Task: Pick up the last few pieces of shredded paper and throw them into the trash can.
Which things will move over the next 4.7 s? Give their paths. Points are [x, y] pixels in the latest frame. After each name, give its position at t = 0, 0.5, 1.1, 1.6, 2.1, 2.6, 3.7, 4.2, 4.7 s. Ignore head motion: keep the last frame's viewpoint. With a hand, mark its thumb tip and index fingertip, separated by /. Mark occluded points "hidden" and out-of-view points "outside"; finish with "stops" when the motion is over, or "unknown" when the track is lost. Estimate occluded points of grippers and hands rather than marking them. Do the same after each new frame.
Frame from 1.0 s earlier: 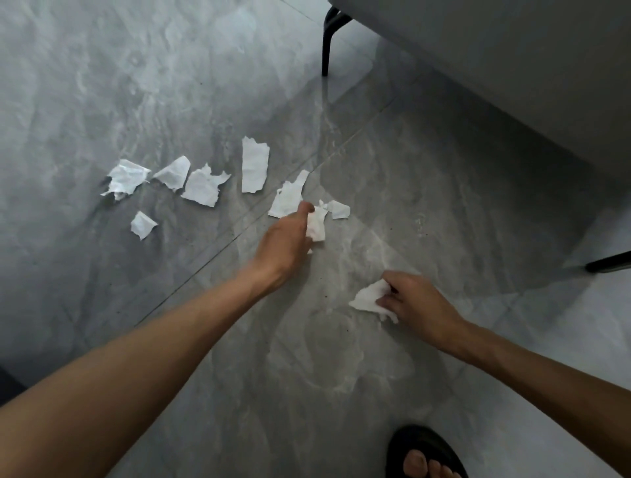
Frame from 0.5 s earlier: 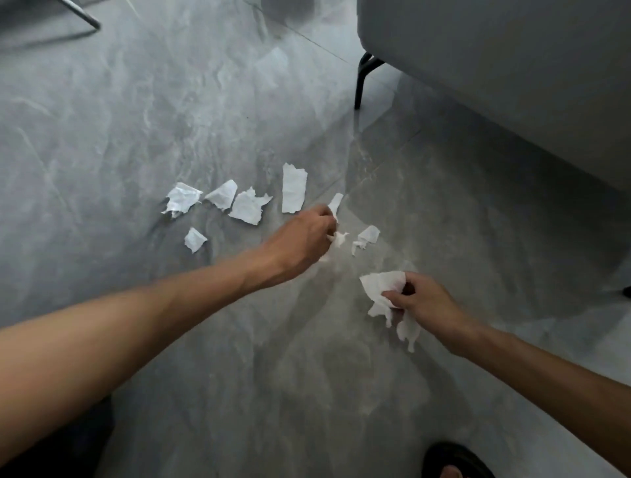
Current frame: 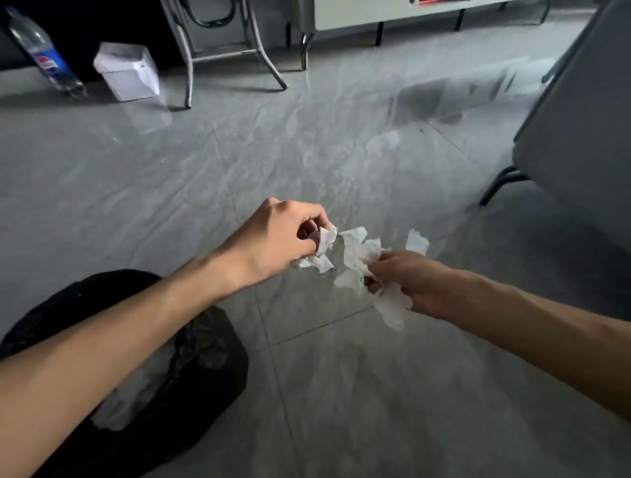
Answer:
triangular white paper scrap: [354, 235] [354, 235] [354, 235] [354, 235] [354, 235] [354, 235] [364, 229] [371, 222] [205, 228]
jagged white paper scrap: [376, 253] [376, 253] [376, 253] [376, 253] [376, 253] [376, 253] [358, 248] [357, 240] [192, 263]
rectangular white paper strip: [417, 242] [417, 242] [417, 242] [417, 242] [417, 242] [417, 242] [411, 257] [384, 257] [257, 226]
torn white paper scrap: [325, 239] [100, 359] hidden hidden hidden hidden hidden hidden hidden
bunch of white paper scraps: [373, 276] [139, 274] hidden hidden hidden hidden hidden hidden hidden
left hand: [313, 245]/[327, 240] [97, 355]/[104, 355] [143, 298]/[145, 277] [317, 243]/[318, 234] [368, 286]/[367, 274] [338, 270]/[326, 260] [358, 245]/[353, 232] [362, 231]/[359, 230] [191, 256]/[183, 250]
right hand: [360, 264]/[358, 267] [126, 265]/[114, 270] [186, 277]/[177, 273] [359, 240]/[353, 235] [466, 314]/[472, 305] [439, 287]/[436, 275] [416, 262]/[415, 261] [387, 257]/[388, 258] [258, 224]/[259, 228]

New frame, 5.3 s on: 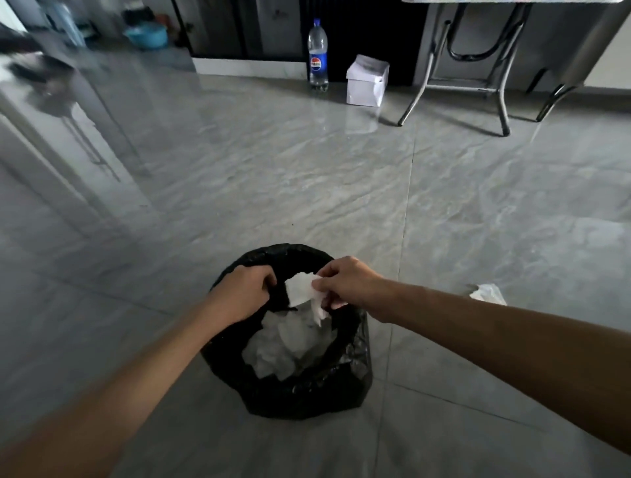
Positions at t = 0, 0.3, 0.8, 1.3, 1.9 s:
left hand: [264, 287]/[277, 282] [325, 263]/[335, 261] [487, 306]/[489, 299] [497, 308]/[496, 297] [474, 287]/[482, 287]
right hand: [315, 284]/[316, 281] [384, 279]/[379, 275] [540, 355]/[535, 354] [561, 348]/[554, 346] [498, 333]/[491, 332]

